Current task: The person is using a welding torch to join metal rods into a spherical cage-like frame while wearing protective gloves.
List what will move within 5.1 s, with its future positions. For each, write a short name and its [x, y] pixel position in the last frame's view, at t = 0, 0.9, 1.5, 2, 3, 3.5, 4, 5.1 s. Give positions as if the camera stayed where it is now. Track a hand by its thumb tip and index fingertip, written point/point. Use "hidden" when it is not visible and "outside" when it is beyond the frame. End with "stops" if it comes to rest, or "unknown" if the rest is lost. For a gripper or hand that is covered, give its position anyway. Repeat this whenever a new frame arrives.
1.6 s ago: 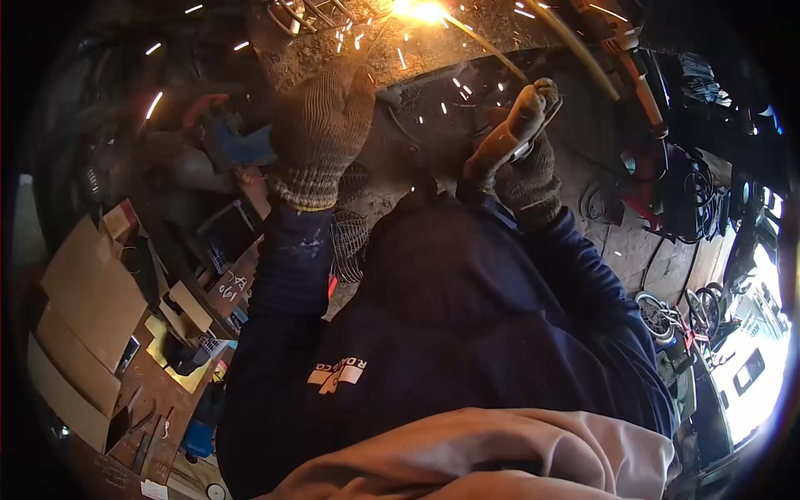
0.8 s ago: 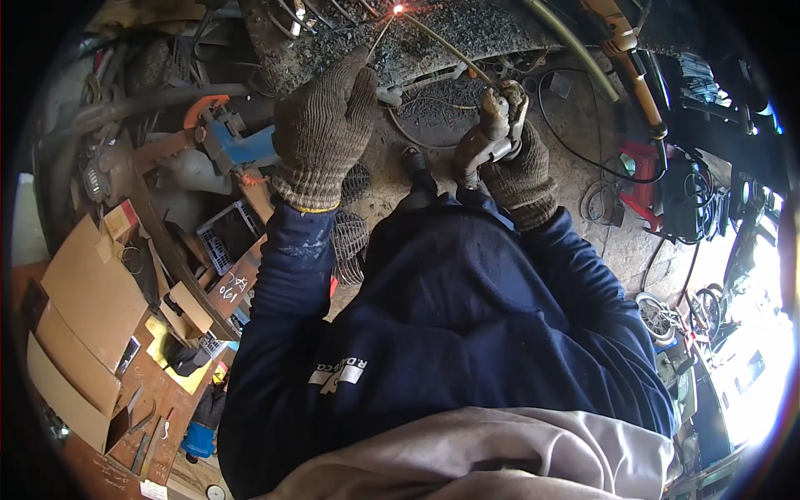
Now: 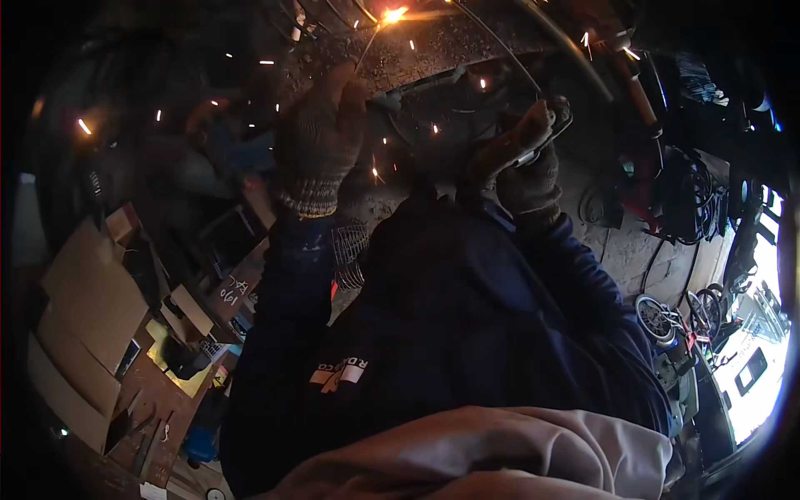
welding electrode holder with electrode: [525, 135] [527, 133] [513, 122] [497, 116] [506, 114] [494, 114] [488, 115] [495, 117]
thin metal filler rod: [369, 45] [379, 27] [382, 30] [382, 31] [382, 33] [382, 34] hidden [387, 31]
left hand: [360, 88]/[354, 67] [384, 66]/[371, 47] [378, 69]/[370, 48] [376, 70]/[362, 49] [382, 63]/[370, 48] [382, 66]/[366, 48] [370, 84]/[358, 66] [386, 66]/[375, 44]
right hand: [491, 148]/[506, 115] [498, 157]/[515, 129] [486, 153]/[495, 114] [475, 151]/[481, 119] [478, 145]/[489, 108] [470, 151]/[477, 115] [467, 141]/[471, 106] [476, 149]/[482, 118]

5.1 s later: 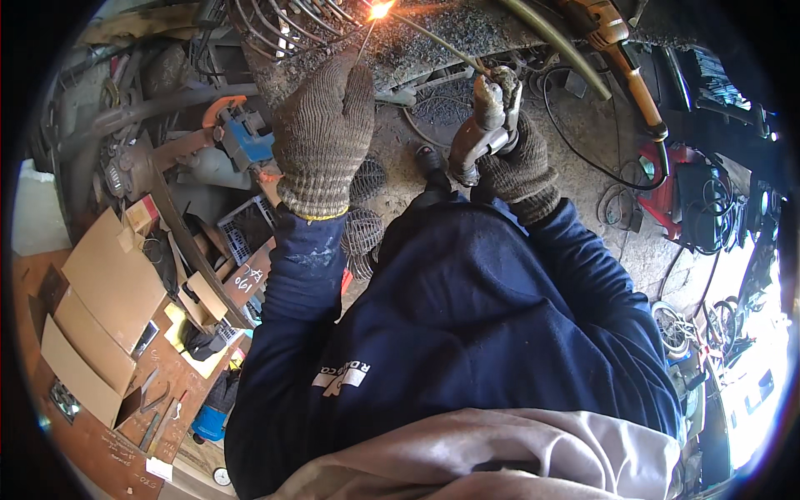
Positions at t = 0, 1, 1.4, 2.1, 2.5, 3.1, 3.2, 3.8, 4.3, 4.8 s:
welding electrode holder with electrode: [490, 119] [505, 118] [500, 118] [527, 118] [527, 118] [525, 110] [524, 109] [512, 104] [505, 103] [499, 99]
thin metal filler rod: [366, 40] [364, 42] [367, 45] [382, 33] [393, 11] [391, 6] stops
left hand: [367, 76]/[355, 54] [366, 73]/[353, 55] [366, 75]/[356, 54] [380, 70]/[369, 52] [393, 46]/[379, 30] [389, 49]/[374, 31] [391, 48]/[375, 31] [391, 52]/[375, 35] [385, 55]/[372, 32] [385, 57]/[373, 32]
right hand: [469, 152]/[477, 120] [473, 149]/[484, 111] [470, 152]/[483, 116] [491, 147]/[509, 114] [495, 148]/[508, 115] [495, 145]/[515, 88] [493, 140]/[512, 86] [489, 140]/[492, 101] [484, 133]/[486, 97] [478, 132]/[488, 80]

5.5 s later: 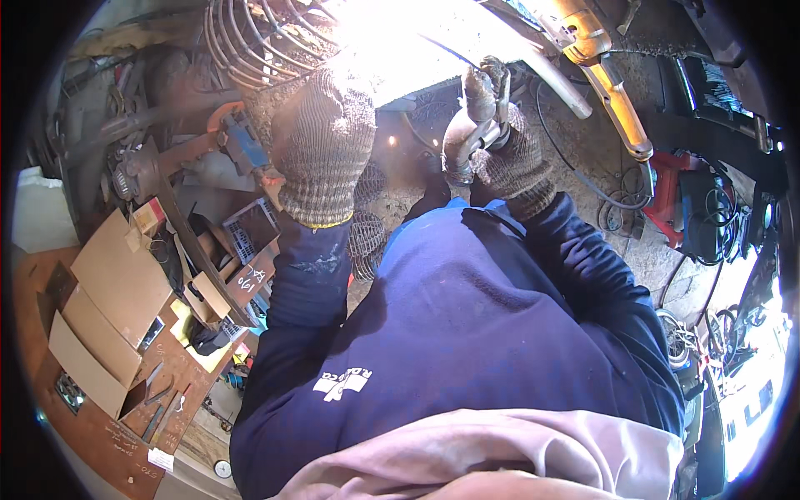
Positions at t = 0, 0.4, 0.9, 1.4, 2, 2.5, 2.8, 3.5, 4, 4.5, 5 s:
welding electrode holder with electrode: [479, 115] [495, 110] [481, 112] [475, 111] [488, 109] [479, 109] [474, 112] [520, 120] [520, 123] stops
thin metal filler rod: [364, 37] [364, 39] [362, 41] [361, 41] [361, 41] [366, 38] [366, 44] [367, 60] [366, 87] [388, 27] [370, 15]
left hand: [357, 92]/[340, 84] [369, 72]/[355, 53] [366, 74]/[354, 55] [363, 80]/[342, 77] [367, 68]/[350, 52] [371, 72]/[358, 51] [352, 87]/[338, 70] [370, 90]/[357, 73] [364, 118]/[352, 101] [389, 64]/[376, 48] [365, 74]/[369, 41]
right hand: [463, 146]/[463, 112] [470, 147]/[480, 99] [460, 147]/[468, 104] [457, 151]/[471, 107] [462, 143]/[474, 97] [462, 144]/[473, 105] [455, 143]/[459, 108] [482, 146]/[495, 109] [484, 154]/[499, 120] [488, 156]/[499, 123] [485, 158]/[490, 124]

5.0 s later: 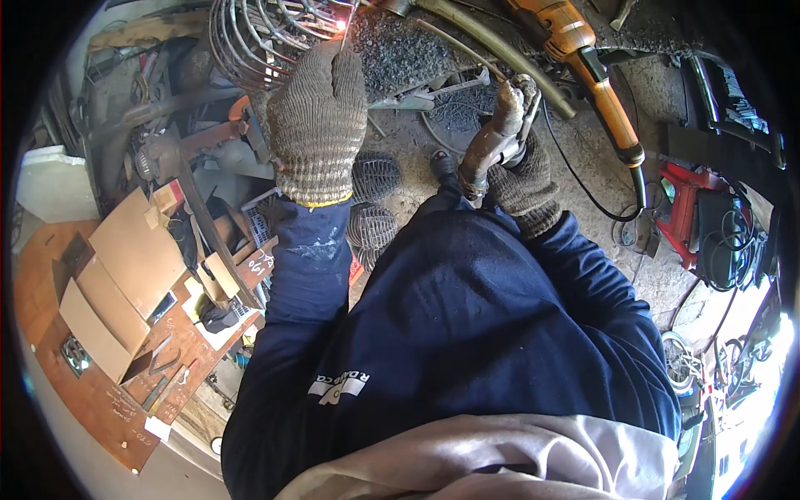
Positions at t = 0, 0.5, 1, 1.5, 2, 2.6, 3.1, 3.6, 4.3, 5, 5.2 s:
welding electrode holder with electrode: [505, 129] [512, 126] [537, 103] [545, 117] [519, 136] [527, 134] [524, 132] [522, 135] [484, 146] [443, 162] [430, 162]
thin metal filler rod: [348, 25] [356, 58] [293, 122] [309, 112] [312, 83] [320, 77] [297, 92] [291, 94] hidden hidden hidden
left hand: [346, 80]/[346, 50] [360, 95]/[349, 83] [305, 148]/[294, 139] [309, 131]/[304, 120] [313, 111]/[309, 98] [322, 105]/[312, 92] [305, 114]/[299, 102] [298, 116]/[290, 106] [306, 114]/[294, 99] [299, 109]/[295, 98] [291, 112]/[288, 104]
right hand: [471, 161]/[478, 127] [486, 157]/[497, 119] [508, 133]/[518, 99] [499, 132]/[521, 105] [477, 153]/[498, 129] [484, 153]/[506, 124] [484, 152]/[505, 123] [482, 155]/[499, 127] [456, 164]/[459, 134] [407, 182]/[415, 150] [396, 182]/[409, 151]

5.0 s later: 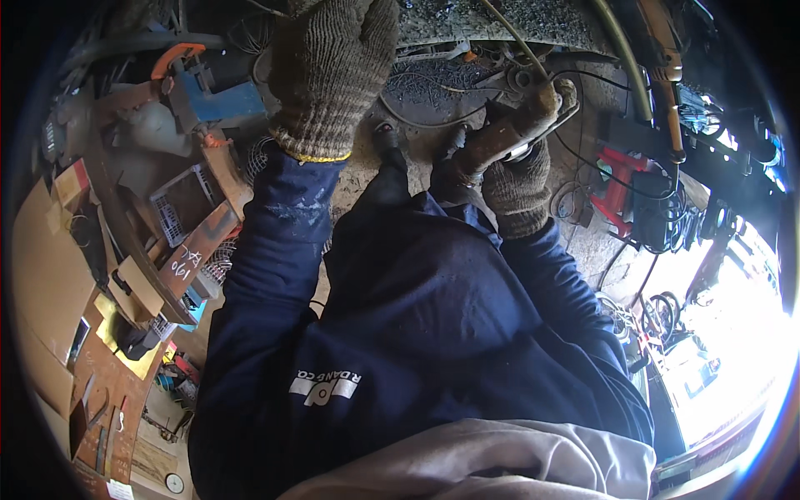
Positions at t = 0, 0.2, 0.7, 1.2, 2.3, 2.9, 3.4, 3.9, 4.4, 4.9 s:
welding electrode holder with electrode: [525, 125] [515, 122] [525, 132] [530, 142] [541, 159] [561, 154] [586, 134] [591, 130] [592, 135] [597, 138]
right hand: [472, 140]/[484, 105] [464, 138]/[476, 105] [464, 145]/[489, 114] [478, 148]/[494, 121] [507, 159]/[533, 141] [536, 159]/[556, 143] [560, 141]/[577, 125] [566, 134]/[585, 120] [561, 142]/[581, 127] [567, 145]/[585, 128]

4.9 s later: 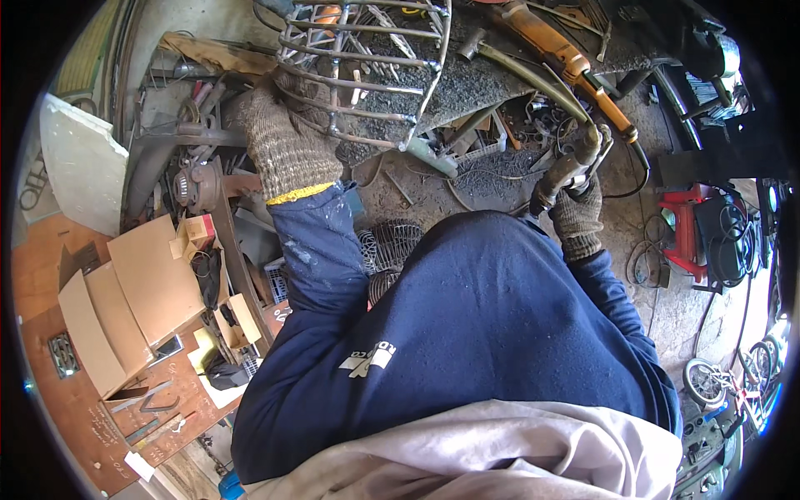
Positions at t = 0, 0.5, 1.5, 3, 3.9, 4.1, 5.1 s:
welding electrode holder with electrode: [575, 164] [577, 160] [570, 161] [580, 167] [572, 159] [570, 159] [544, 159]
domed metal wire cage frame: [362, 65] [373, 61] [374, 39] [389, 45] [375, 64] stops
left hand: [263, 76]/[282, 69] [271, 73]/[290, 67] [285, 31]/[300, 32] [337, 43]/[332, 32] [397, 139]/[391, 129] [400, 134]/[391, 125] [401, 128]/[391, 117]
right hand: [549, 179]/[565, 160] [553, 175]/[568, 158] [547, 178]/[563, 159] [560, 175]/[569, 163] [548, 177]/[561, 158] [544, 180]/[557, 161] [521, 184]/[532, 153]

